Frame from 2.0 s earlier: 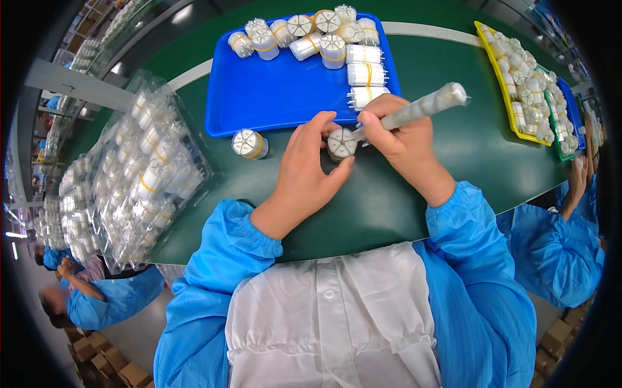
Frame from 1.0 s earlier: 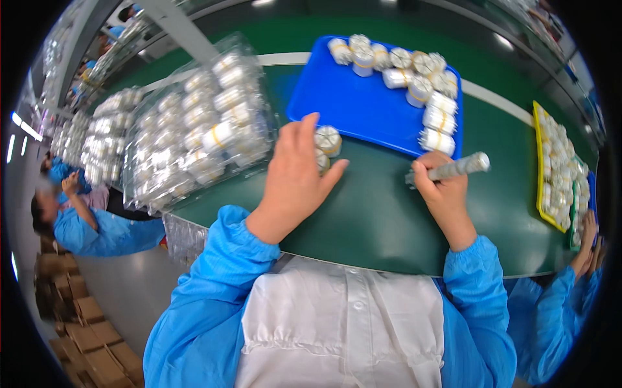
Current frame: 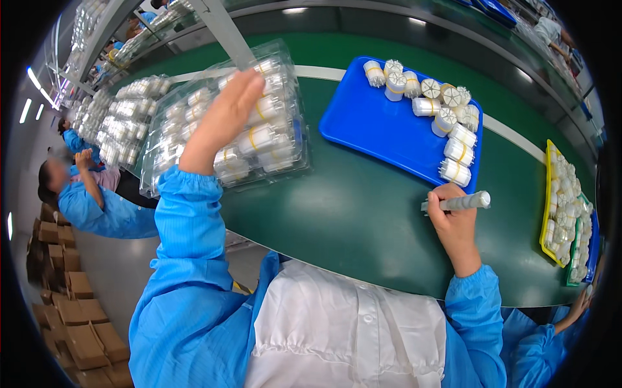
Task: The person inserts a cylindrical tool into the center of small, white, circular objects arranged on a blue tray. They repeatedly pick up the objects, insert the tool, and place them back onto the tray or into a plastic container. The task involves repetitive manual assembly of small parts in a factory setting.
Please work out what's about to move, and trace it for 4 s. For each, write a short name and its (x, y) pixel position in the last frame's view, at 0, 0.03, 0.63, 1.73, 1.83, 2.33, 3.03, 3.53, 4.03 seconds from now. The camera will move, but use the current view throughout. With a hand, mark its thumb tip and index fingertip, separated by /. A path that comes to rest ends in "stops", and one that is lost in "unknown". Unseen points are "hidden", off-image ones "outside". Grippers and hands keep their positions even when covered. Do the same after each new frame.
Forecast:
tape-wrapped cylindrical tool: (457, 203) (455, 204) (446, 197) (469, 200) (467, 202) (469, 201) (479, 202) (476, 199) (477, 193)
rubber-banded bundle of white parts: (396, 86) (396, 86) (391, 83) (418, 200) stops
left hand: (260, 83)/(252, 71) (261, 87)/(254, 73) (403, 93)/(395, 71) (418, 214)/(427, 185) (417, 211)/(427, 183) (414, 212)/(428, 181) (413, 216)/(427, 177) (409, 213)/(425, 175) (415, 214)/(428, 178)
right hand: (430, 195)/(434, 201) (429, 196)/(433, 201) (423, 193)/(428, 196) (434, 188)/(437, 190) (433, 188)/(436, 190) (433, 189)/(435, 191) (439, 189)/(442, 190) (437, 188)/(441, 192) (443, 183)/(441, 189)

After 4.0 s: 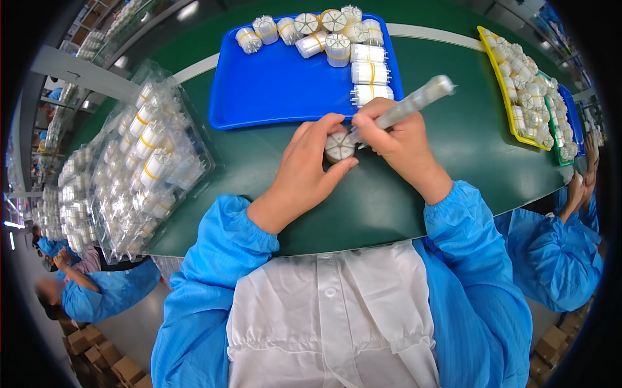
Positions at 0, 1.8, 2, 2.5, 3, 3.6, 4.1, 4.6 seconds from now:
tape-wrapped cylindrical tool: (405, 109) (403, 120) (416, 113) (416, 111) (420, 111) (417, 110) (421, 113) (412, 118)
rubber-banded bundle of white parts: (339, 147) (254, 136) (254, 136) (254, 136) (254, 136) (254, 136) (254, 136) (260, 132)
rubber-banded bundle of white parts: (372, 95) (344, 148) (346, 145) (347, 147) (346, 146) (347, 146) (341, 159) hidden
left hand: (346, 161)/(339, 117) (353, 162)/(347, 128) (351, 160)/(344, 118) (351, 161)/(344, 119) (347, 161)/(341, 115) (350, 162)/(344, 115) (348, 174)/(340, 129) (269, 143)/(240, 116)
right hand: (359, 115)/(361, 122) (353, 126)/(359, 126) (363, 117)/(370, 117) (364, 117)/(372, 121) (366, 115)/(371, 117) (365, 118)/(370, 121) (368, 114)/(373, 119) (368, 121)/(374, 129)

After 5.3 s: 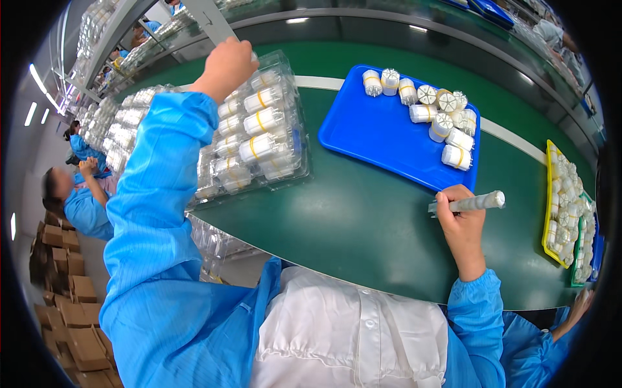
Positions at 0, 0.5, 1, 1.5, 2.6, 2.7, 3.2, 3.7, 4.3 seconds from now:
tape-wrapped cylindrical tool: (467, 204) (457, 213) (457, 212) (476, 203) (480, 202) (474, 201) (475, 199) (475, 198) (484, 206)
rubber-banded bundle of white parts: (251, 60) (262, 81) stops
rubber-banded bundle of white parts: (372, 82) (372, 82) (371, 84) (421, 206) (420, 203) (421, 203) (422, 204) (423, 205) (346, 196)
left hand: (259, 61)/(242, 51) (383, 121)/(383, 109) (376, 89)/(361, 74) (421, 217)/(431, 192) (417, 217)/(429, 179) (417, 217)/(431, 180) (416, 217)/(430, 180) (416, 216)/(431, 182) (340, 210)/(341, 171)
right hand: (439, 195)/(441, 203) (428, 202)/(434, 205) (428, 199)/(436, 204) (442, 193)/(444, 197) (443, 190)/(445, 192) (440, 191)/(441, 194) (442, 190)/(443, 194) (442, 191)/(444, 194) (453, 192)/(451, 198)

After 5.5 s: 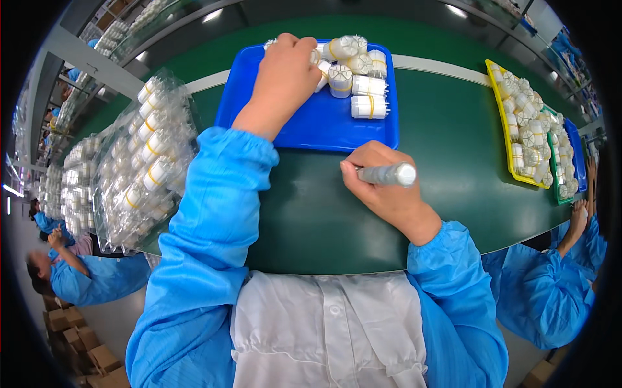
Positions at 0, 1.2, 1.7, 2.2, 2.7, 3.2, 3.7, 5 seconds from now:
tape-wrapped cylindrical tool: (380, 175) (405, 154) (405, 153) (406, 151) (404, 150) (395, 150) (404, 145) (412, 134)
rubber-banded bundle of white parts: (313, 55) (334, 180) (333, 176) (334, 174) (335, 174) (337, 176) (337, 173) (261, 171)
rubber-banded bundle of white parts: (320, 78) (293, 97) (293, 97) (293, 97) (293, 97) (293, 97) (293, 97) (299, 95)
left hand: (310, 66)/(310, 45) (337, 192)/(336, 163) (337, 189)/(335, 153) (336, 189)/(332, 150) (334, 188)/(333, 145) (339, 191)/(341, 155) (332, 190)/(341, 152) (292, 99)/(293, 81)
right hand: (342, 166)/(354, 166) (353, 156)/(357, 160) (352, 153)/(358, 157) (353, 151)/(360, 153) (353, 152)/(358, 155) (349, 155)/(353, 156) (353, 151)/(358, 153) (365, 139)/(367, 146)

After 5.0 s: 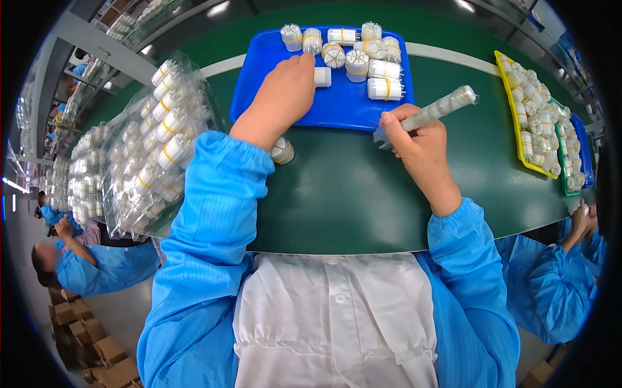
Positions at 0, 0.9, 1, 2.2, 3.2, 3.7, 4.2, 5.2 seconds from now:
tape-wrapped cylindrical tool: (428, 114) (415, 133) (415, 133) (415, 130) (416, 130) (421, 129) (422, 130) (413, 143)
rubber-banded bundle of white parts: (282, 151) (282, 151) (282, 151) (282, 151) (282, 151) (282, 151) (264, 140) (138, 105)
rubber-banded bundle of white parts: (317, 77) (357, 152) (356, 152) (360, 152) (361, 154) (283, 188) (255, 179) (125, 121)
left hand: (309, 81)/(310, 64) (366, 165)/(355, 134) (366, 164)/(355, 134) (359, 163)/(357, 124) (363, 169)/(367, 126) (291, 195)/(279, 153) (261, 145)/(243, 123) (121, 96)/(112, 109)
right hand: (383, 119)/(384, 126) (369, 135)/(375, 137) (368, 135)/(374, 138) (371, 132)/(377, 135) (371, 131)/(378, 134) (376, 130)/(382, 139) (384, 131)/(389, 139) (377, 137)/(383, 143)

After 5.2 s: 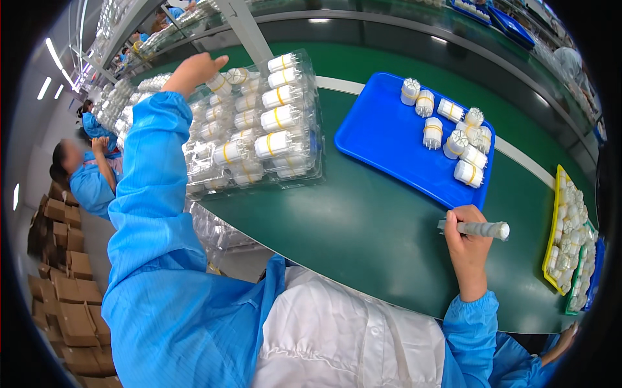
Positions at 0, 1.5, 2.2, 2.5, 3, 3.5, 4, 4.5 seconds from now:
tape-wrapped cylindrical tool: (474, 229) (463, 228) (448, 230) (449, 219) (449, 216) (466, 213) (455, 223) (468, 248)
rubber-banded bundle of white parts: (238, 76) (251, 71) hidden hidden hidden hidden hidden hidden
rubber-banded bundle of white parts: (220, 84) hidden hidden hidden hidden (258, 78) stops
rubber-banded bundle of white parts: (425, 103) (425, 103) (425, 103) (425, 103) (418, 104) (420, 197) stops
rubber-banded bundle of white parts: (410, 91) (410, 91) (410, 91) (409, 89) (408, 125) (403, 170) (394, 223) (406, 238)
left hand: (227, 60)/(210, 66) (245, 71)/(249, 60) (312, 22)/(317, 13) (409, 95)/(432, 81) (412, 112)/(425, 94) (411, 213)/(424, 186) (398, 239)/(404, 209) (405, 254)/(417, 225)
right hand: (449, 213)/(452, 219) (440, 215)/(445, 221) (432, 219)/(440, 225) (431, 214)/(442, 222) (432, 214)/(443, 219) (436, 212)/(439, 216) (430, 221)/(436, 220) (429, 235)/(432, 231)

